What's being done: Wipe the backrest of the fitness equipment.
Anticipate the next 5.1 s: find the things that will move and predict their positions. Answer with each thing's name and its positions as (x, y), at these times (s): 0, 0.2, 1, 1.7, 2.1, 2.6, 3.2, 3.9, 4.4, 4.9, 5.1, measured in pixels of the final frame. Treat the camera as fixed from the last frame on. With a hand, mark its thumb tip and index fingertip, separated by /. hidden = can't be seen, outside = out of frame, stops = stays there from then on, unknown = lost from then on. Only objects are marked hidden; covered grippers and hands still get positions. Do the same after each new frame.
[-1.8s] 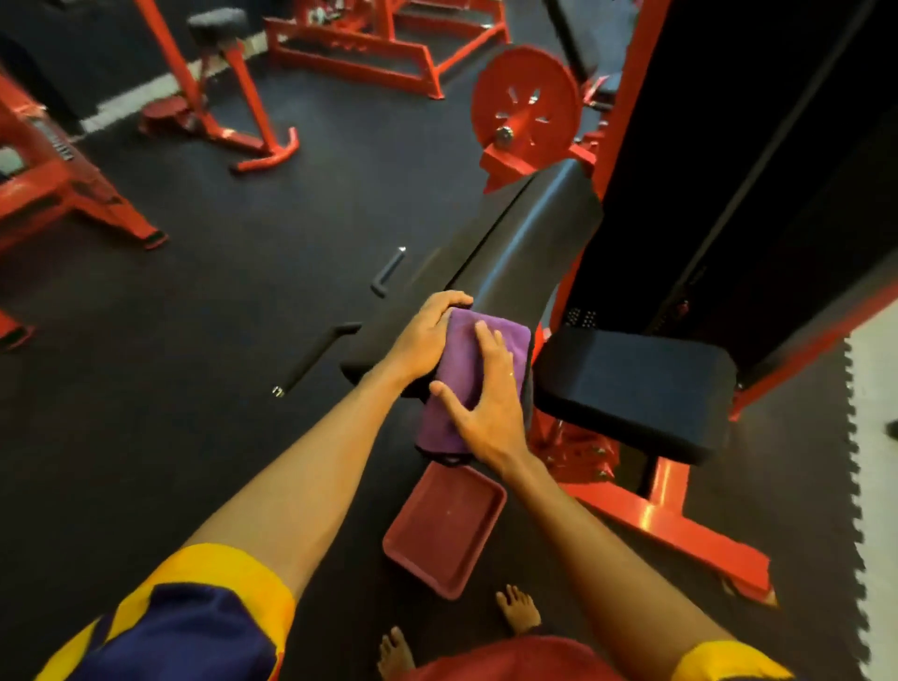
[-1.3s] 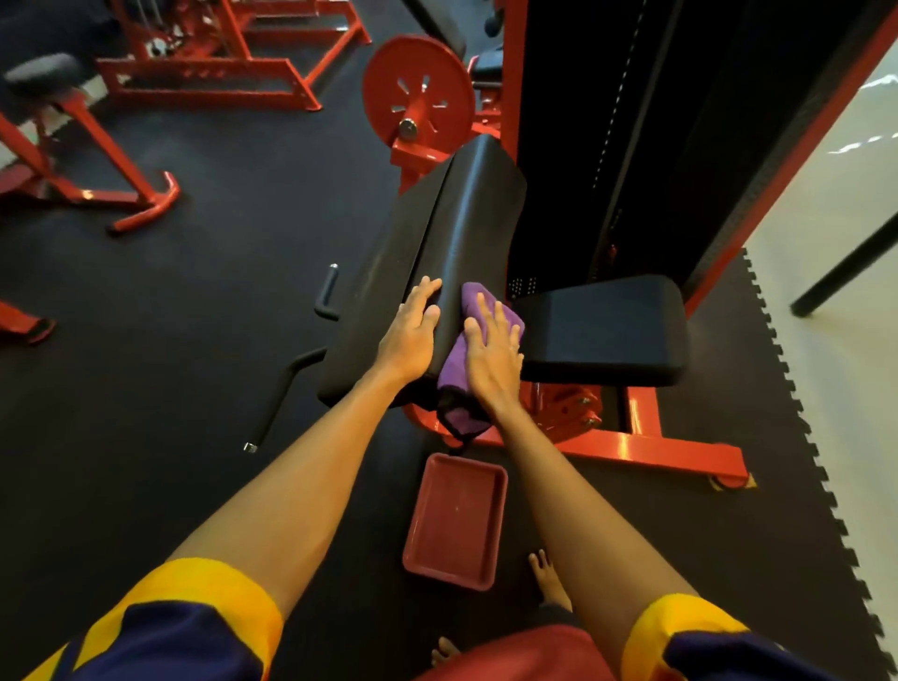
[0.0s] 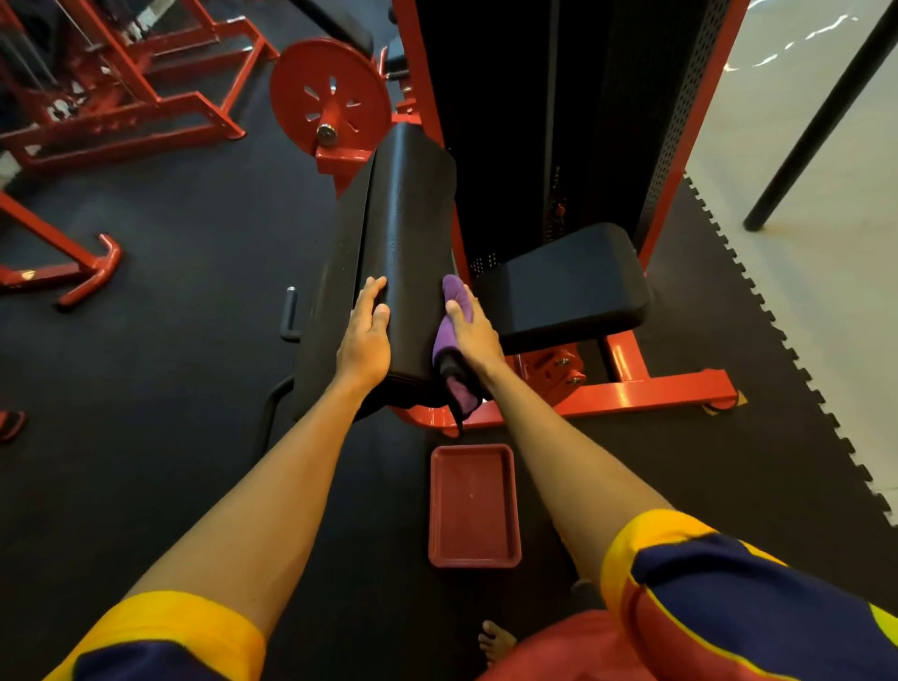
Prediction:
purple cleaning cloth: (455, 344) (440, 398) (437, 297) (422, 288) (424, 279) (436, 279) (440, 288) (436, 236) (430, 218) (419, 201) (428, 233)
left hand: (379, 305)/(382, 277) (379, 305)/(382, 277) (383, 303)/(376, 279) (381, 306)/(368, 289) (380, 314)/(361, 293) (384, 268)/(374, 251) (383, 232)/(371, 212) (382, 237)/(371, 217) (382, 240)/(371, 218) (377, 247)/(366, 227) (385, 232)/(371, 222)
right hand: (450, 303)/(461, 286) (452, 358)/(468, 333) (414, 261)/(414, 238) (391, 307)/(370, 293) (391, 267)/(374, 252) (402, 262)/(398, 232) (438, 248)/(452, 236) (435, 197)/(445, 188) (411, 190)/(410, 171) (385, 175)/(382, 175) (396, 229)/(380, 218)

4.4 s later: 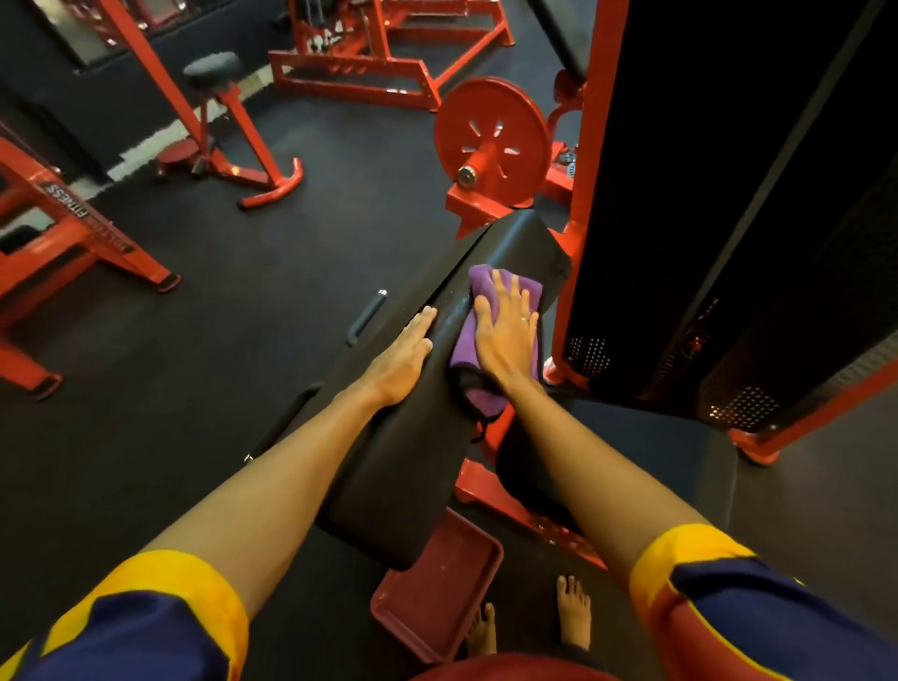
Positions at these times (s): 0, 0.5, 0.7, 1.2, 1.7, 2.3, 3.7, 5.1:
purple cleaning cloth: (494, 337) (494, 311) (472, 363) (485, 344) (511, 321) (540, 294) (540, 272) (524, 272)
left hand: (424, 345)/(429, 313) (415, 350)/(421, 319) (426, 342)/(427, 318) (420, 346)/(426, 314) (460, 287)/(466, 268) (481, 258)/(482, 237) (480, 255)/(485, 233) (433, 317)/(431, 290)
right hand: (484, 303)/(500, 276) (466, 274)/(470, 265) (436, 348)/(432, 323) (451, 342)/(444, 314) (482, 318)/(481, 280) (533, 263)/(552, 244) (561, 227)/(560, 232) (485, 243)/(485, 238)

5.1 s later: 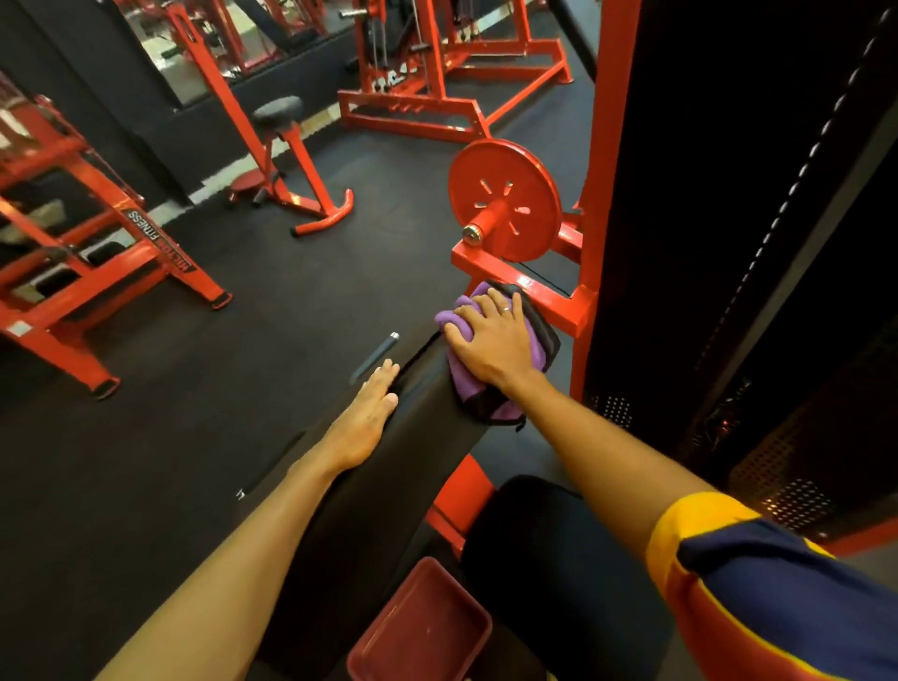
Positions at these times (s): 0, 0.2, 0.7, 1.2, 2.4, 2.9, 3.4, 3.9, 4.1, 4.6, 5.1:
purple cleaning cloth: (495, 354) (451, 402) (395, 464) (334, 539) (309, 544) (234, 604) (245, 626) (234, 648) (279, 658) (188, 594) (225, 569)
left hand: (389, 398)/(395, 367) (368, 415)/(370, 392) (321, 470)/(335, 439) (283, 518)/(304, 478) (298, 481)/(322, 442) (320, 488)/(334, 444) (268, 514)/(307, 469) (275, 509)/(312, 468) (270, 518)/(308, 473) (275, 505)/(310, 479) (280, 503)/(316, 482)
right hand: (451, 324)/(461, 313) (408, 391)/(411, 370) (344, 449)/(350, 426) (280, 526)/(297, 487) (280, 507)/(316, 461) (222, 558)/(262, 526) (243, 657)/(280, 631) (219, 612)/(279, 644) (248, 680)/outside (187, 567)/(214, 593) (245, 530)/(248, 571)

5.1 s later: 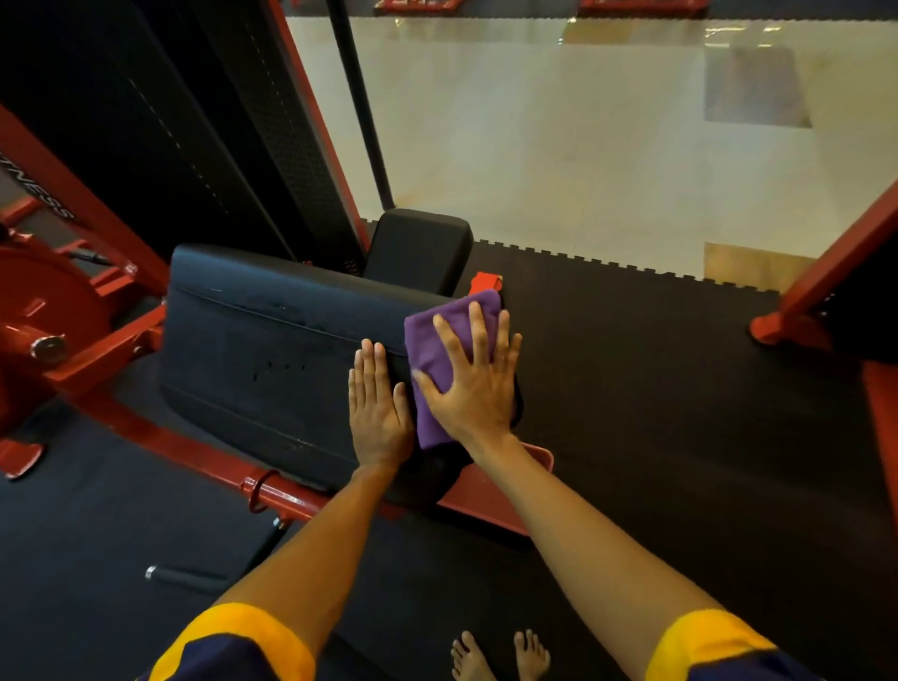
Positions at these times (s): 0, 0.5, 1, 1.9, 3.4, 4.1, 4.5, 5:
purple cleaning cloth: (456, 368) (456, 372) (452, 409) (445, 430) (384, 491) (410, 497) (380, 479) (401, 446)
left hand: (398, 382)/(373, 349) (398, 383)/(371, 348) (399, 400)/(381, 356) (397, 401)/(383, 355) (378, 426)/(386, 376) (369, 426)/(388, 383) (337, 409)/(362, 379) (328, 399)/(346, 364)
right hand: (423, 363)/(446, 316) (436, 351)/(461, 316) (433, 376)/(477, 348) (451, 393)/(489, 376) (389, 481)/(413, 501) (415, 475)/(454, 489) (372, 459)/(411, 461) (390, 419)/(435, 414)

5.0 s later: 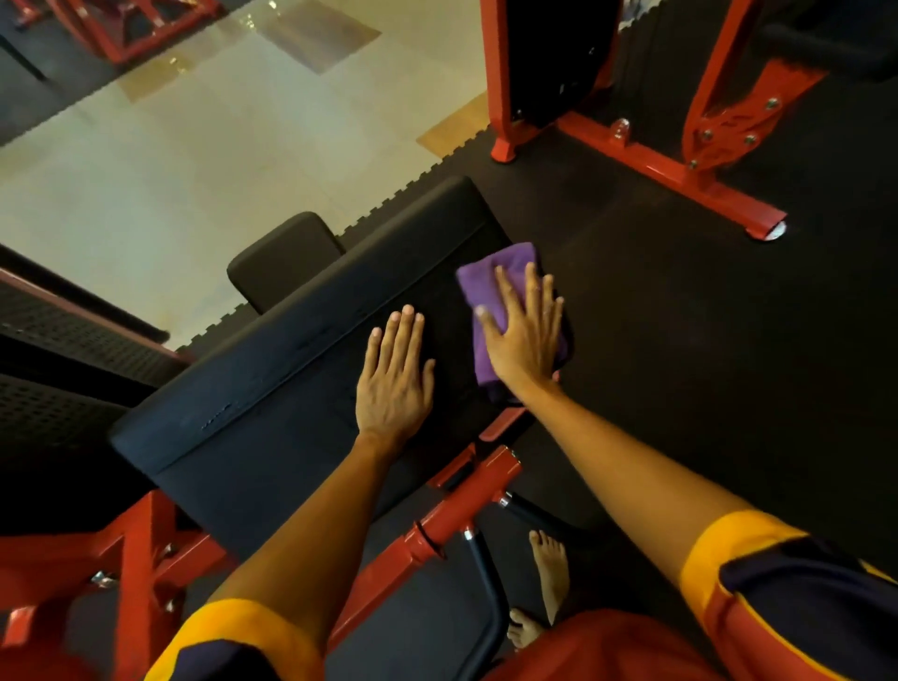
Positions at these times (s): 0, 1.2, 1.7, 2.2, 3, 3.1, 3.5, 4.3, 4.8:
purple cleaning cloth: (508, 316) (394, 320) (369, 336) (390, 364) (443, 351) (409, 372) (469, 390) (434, 462) (425, 468)
left hand: (426, 359)/(409, 317) (334, 362)/(301, 326) (313, 383)/(275, 346) (314, 384)/(277, 348) (332, 413)/(327, 368) (335, 414)/(329, 370) (345, 416)/(341, 369) (375, 414)/(374, 367) (376, 417)/(374, 369)
right hand: (482, 309)/(501, 273) (363, 338)/(362, 278) (349, 357)/(332, 301) (378, 383)/(364, 330) (409, 333)/(446, 303) (374, 382)/(403, 337) (445, 371)/(483, 348) (415, 442)/(466, 426) (412, 449)/(461, 441)

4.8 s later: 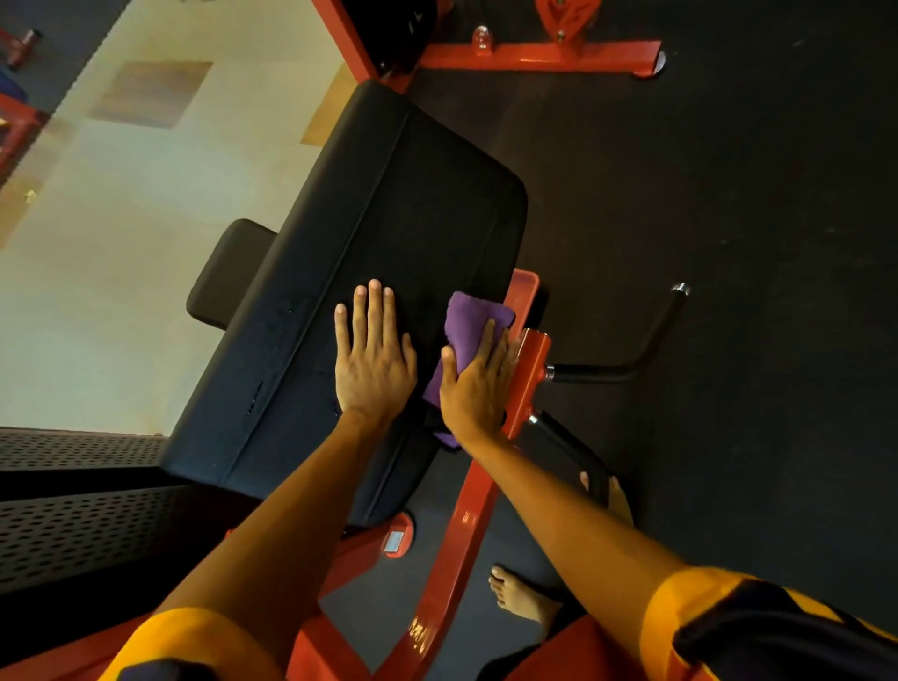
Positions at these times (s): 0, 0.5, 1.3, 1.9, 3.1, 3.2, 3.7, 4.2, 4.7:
purple cleaning cloth: (469, 361) (453, 387) (449, 357) (444, 415) (407, 459) (407, 460) (412, 399) (393, 374) (378, 346)
left hand: (403, 334)/(378, 292) (401, 345)/(378, 301) (352, 404)/(335, 359) (360, 419)/(339, 375) (358, 445)/(336, 399) (359, 445)/(337, 399) (343, 394)/(305, 355) (332, 388)/(290, 356) (325, 388)/(284, 359)
right hand: (449, 346)/(488, 325) (426, 374)/(477, 347) (430, 332)/(453, 306) (436, 393)/(476, 373) (376, 457)/(394, 412) (385, 461)/(394, 416) (393, 406)/(400, 359) (375, 391)/(364, 343) (366, 367)/(336, 330)

